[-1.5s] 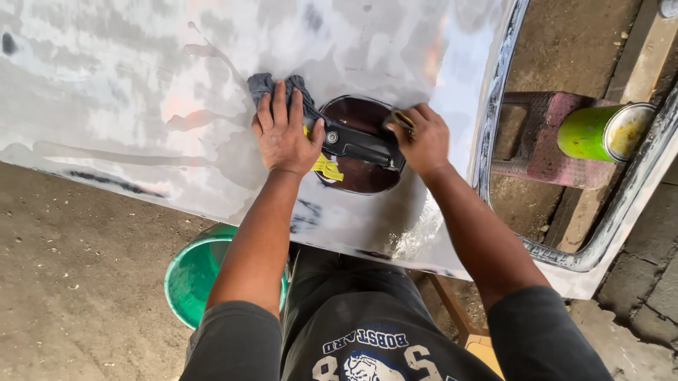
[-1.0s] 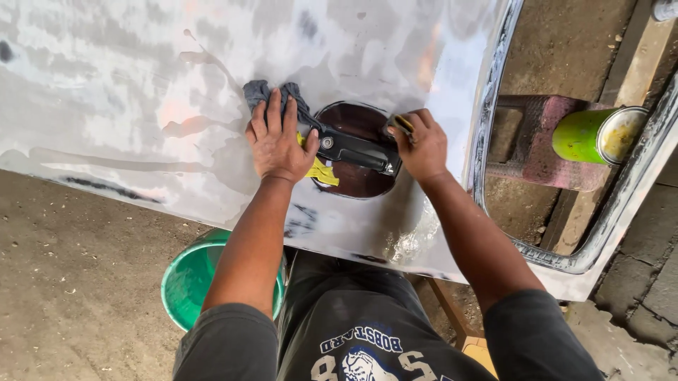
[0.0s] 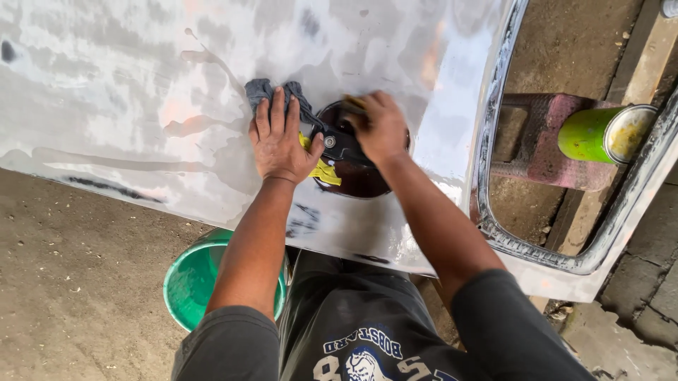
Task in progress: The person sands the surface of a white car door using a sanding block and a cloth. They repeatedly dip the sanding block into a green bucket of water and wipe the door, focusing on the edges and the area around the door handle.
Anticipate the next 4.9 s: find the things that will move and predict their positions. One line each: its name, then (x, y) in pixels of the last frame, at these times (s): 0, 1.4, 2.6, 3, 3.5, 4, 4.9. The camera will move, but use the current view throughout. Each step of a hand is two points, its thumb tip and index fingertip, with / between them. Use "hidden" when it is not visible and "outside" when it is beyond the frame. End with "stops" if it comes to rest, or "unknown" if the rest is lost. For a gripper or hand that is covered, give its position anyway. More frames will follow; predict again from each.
yellow sanding block wrapped in dark sandpaper: (355, 109) (374, 105) (356, 102) (325, 99) (329, 88) (337, 95) (348, 106)
right hand: (352, 116)/(359, 101) (367, 114)/(381, 105) (350, 117)/(363, 103) (338, 115)/(349, 102) (333, 108)/(348, 99) (342, 111)/(354, 102) (349, 123)/(366, 118)

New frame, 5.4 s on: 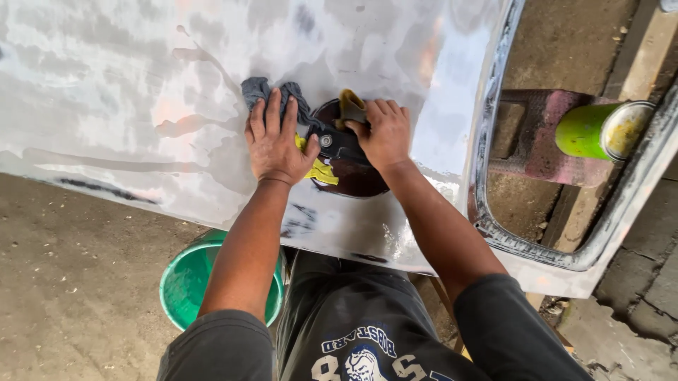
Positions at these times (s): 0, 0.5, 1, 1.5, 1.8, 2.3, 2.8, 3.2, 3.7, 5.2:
yellow sanding block wrapped in dark sandpaper: (353, 109) (363, 113) (371, 116) (377, 122) (347, 109) (356, 111) (351, 111) (339, 105) (358, 101) (423, 185)
gray cloth with a yellow patch: (282, 102) (281, 103) (281, 102) (282, 105) (283, 102) (285, 103) (285, 106) (283, 102) (284, 103) (366, 292)
left hand: (313, 139)/(292, 100) (315, 139)/(294, 102) (313, 139)/(292, 100) (315, 139)/(294, 100) (316, 138)/(295, 100) (314, 138)/(294, 101) (314, 139)/(292, 101) (315, 139)/(293, 101) (314, 140)/(292, 102) (413, 209)/(412, 174)
right hand: (351, 123)/(364, 112) (359, 127)/(375, 116) (364, 129)/(378, 110) (369, 132)/(381, 111) (352, 123)/(363, 107) (355, 123)/(364, 110) (347, 124)/(358, 110) (346, 118)/(358, 104) (356, 114)/(370, 102) (416, 204)/(419, 197)

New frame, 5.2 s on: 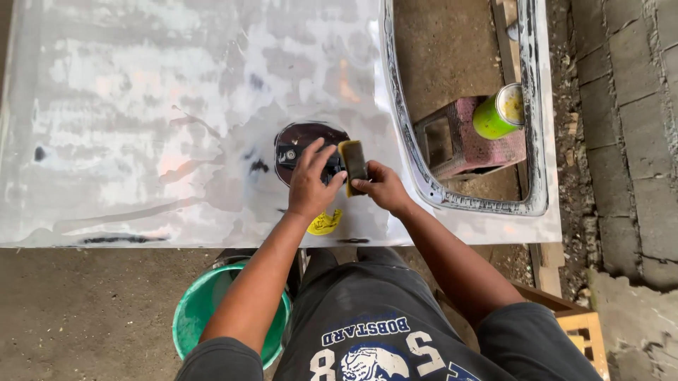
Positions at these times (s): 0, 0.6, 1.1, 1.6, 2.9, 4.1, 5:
yellow sanding block wrapped in dark sandpaper: (354, 166) (358, 184) (360, 182) (361, 177) (359, 164) (358, 170) (373, 147)
left hand: (342, 173)/(330, 146) (355, 181)/(341, 171) (354, 183)/(342, 174) (353, 182)/(344, 175) (348, 169)/(342, 168) (355, 171)/(349, 161) (371, 189)/(360, 148)
right hand: (354, 182)/(356, 177) (361, 194)/(361, 193) (368, 193)/(363, 186) (365, 194)/(363, 180) (370, 179)/(365, 158) (365, 178)/(362, 179) (371, 158)/(373, 160)

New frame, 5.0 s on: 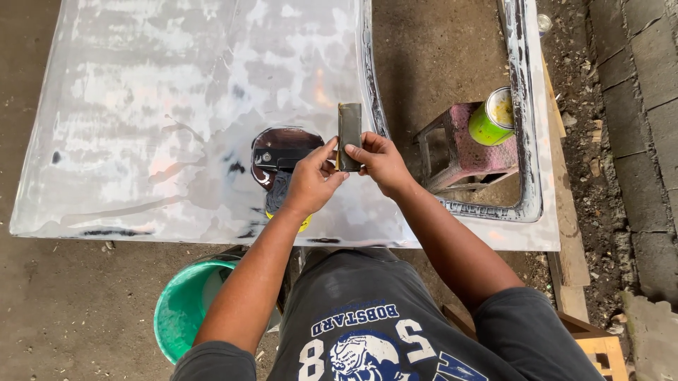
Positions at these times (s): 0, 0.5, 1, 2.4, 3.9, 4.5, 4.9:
yellow sanding block wrapped in dark sandpaper: (350, 135) (352, 139) (348, 140) (368, 166) (314, 134) (298, 131) (310, 135)
gray cloth with a yellow patch: (280, 198) (280, 198) (280, 198) (235, 73) (173, 78) (184, 77) (184, 76)
left hand: (346, 175)/(336, 135) (345, 176)/(340, 138) (337, 162)/(339, 150) (286, 146)/(279, 139) (253, 163)/(242, 139) (257, 156)/(243, 142) (258, 161)/(242, 141)
right hand: (348, 146)/(351, 149) (349, 153)/(348, 152) (346, 156)/(345, 153) (354, 169)/(358, 174) (305, 143)/(313, 140) (290, 136)/(295, 127) (301, 141)/(311, 128)

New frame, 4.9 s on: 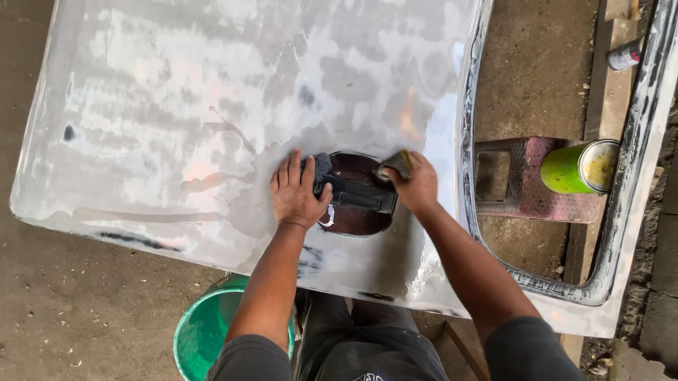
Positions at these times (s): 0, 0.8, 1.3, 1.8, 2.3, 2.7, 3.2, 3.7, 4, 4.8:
yellow sanding block wrapped in dark sandpaper: (397, 165) (368, 154) (381, 157) (390, 159) (396, 165) (377, 155) (375, 157) (375, 155) (356, 145) (392, 157)
right hand: (385, 171)/(400, 155) (359, 160)/(368, 146) (372, 163)/(383, 145) (381, 166)/(394, 147) (387, 172)/(396, 157) (365, 163)/(374, 145) (364, 164)/(374, 146) (366, 164)/(377, 144) (346, 157)/(356, 140) (378, 166)/(391, 146)

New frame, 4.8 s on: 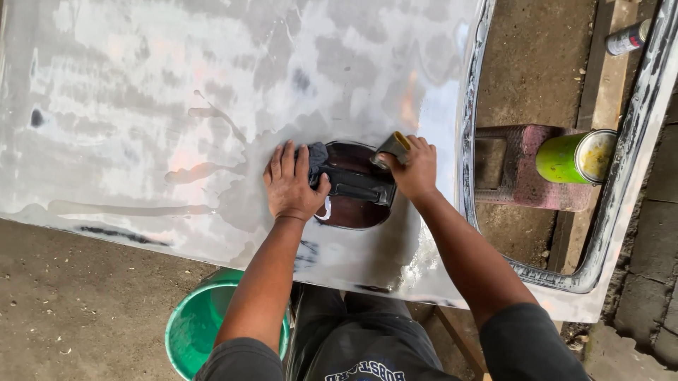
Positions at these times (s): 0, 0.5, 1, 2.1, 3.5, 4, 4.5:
yellow sanding block wrapped in dark sandpaper: (392, 149) (389, 158) (383, 158) (376, 159) (342, 147) (348, 150) (357, 150)
right hand: (378, 158)/(391, 138) (374, 166)/(387, 148) (369, 164)/(381, 149) (371, 174)/(375, 149) (334, 162)/(342, 140) (340, 164)/(347, 143) (347, 163)/(355, 141)

